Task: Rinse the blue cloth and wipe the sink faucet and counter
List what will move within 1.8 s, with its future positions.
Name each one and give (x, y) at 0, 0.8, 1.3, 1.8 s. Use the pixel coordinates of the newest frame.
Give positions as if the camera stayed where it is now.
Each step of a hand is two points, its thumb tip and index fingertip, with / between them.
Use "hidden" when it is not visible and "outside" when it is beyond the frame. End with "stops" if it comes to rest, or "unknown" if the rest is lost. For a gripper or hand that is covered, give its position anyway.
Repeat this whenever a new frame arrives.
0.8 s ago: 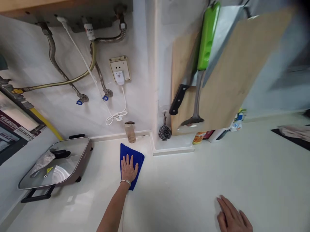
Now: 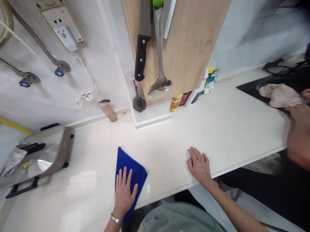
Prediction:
blue cloth: (130, 180) (158, 152) (188, 128) (188, 119)
left hand: (135, 183)/(132, 170) (163, 153)/(161, 142) (193, 132)/(192, 121) (193, 119)/(190, 111)
right hand: (191, 159)/(189, 150) (191, 158)/(189, 146) (201, 160)/(194, 153) (199, 159)/(192, 153)

